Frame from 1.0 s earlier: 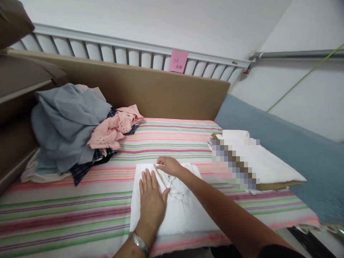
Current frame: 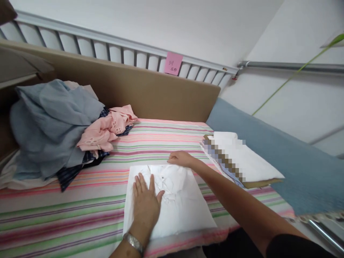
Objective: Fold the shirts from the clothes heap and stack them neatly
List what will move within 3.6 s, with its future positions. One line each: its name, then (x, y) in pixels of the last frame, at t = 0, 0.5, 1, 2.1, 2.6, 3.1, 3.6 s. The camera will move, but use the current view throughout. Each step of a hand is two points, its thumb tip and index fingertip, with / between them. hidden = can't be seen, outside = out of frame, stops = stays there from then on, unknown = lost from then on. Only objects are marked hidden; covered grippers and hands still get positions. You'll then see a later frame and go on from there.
white collared shirt: (168, 201) (167, 201) (169, 202) (172, 201) (203, 187) (241, 170) (245, 155)
left hand: (160, 190)/(152, 175) (160, 189)/(152, 174) (150, 170)/(145, 160) (157, 202)/(147, 184) unknown
right hand: (168, 162)/(170, 163) (179, 166)/(177, 165) (178, 167)/(176, 166) (198, 199)/(196, 181) unknown

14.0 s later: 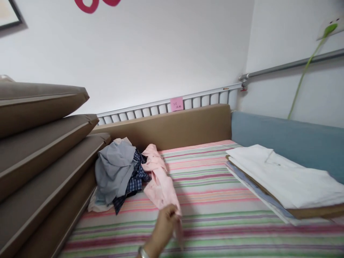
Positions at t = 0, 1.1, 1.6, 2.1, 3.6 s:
pink eyelet blouse: (160, 183) hidden hidden (210, 237) (222, 240)

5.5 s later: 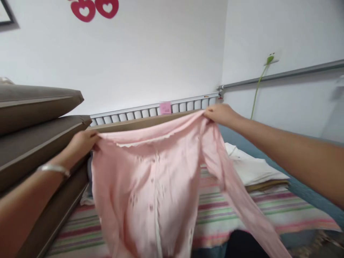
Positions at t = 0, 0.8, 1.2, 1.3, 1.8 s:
pink eyelet blouse: (153, 190) (157, 178) (161, 187) (161, 187) (163, 190)
left hand: (98, 135)/(96, 140) (114, 195)/(115, 192) (117, 220)/(115, 219) (117, 221)/(117, 220) (141, 224)/(140, 224)
right hand: (208, 108)/(213, 118) (211, 184)/(204, 182) (211, 206)/(205, 206) (211, 207)/(205, 206) (217, 209)/(210, 207)

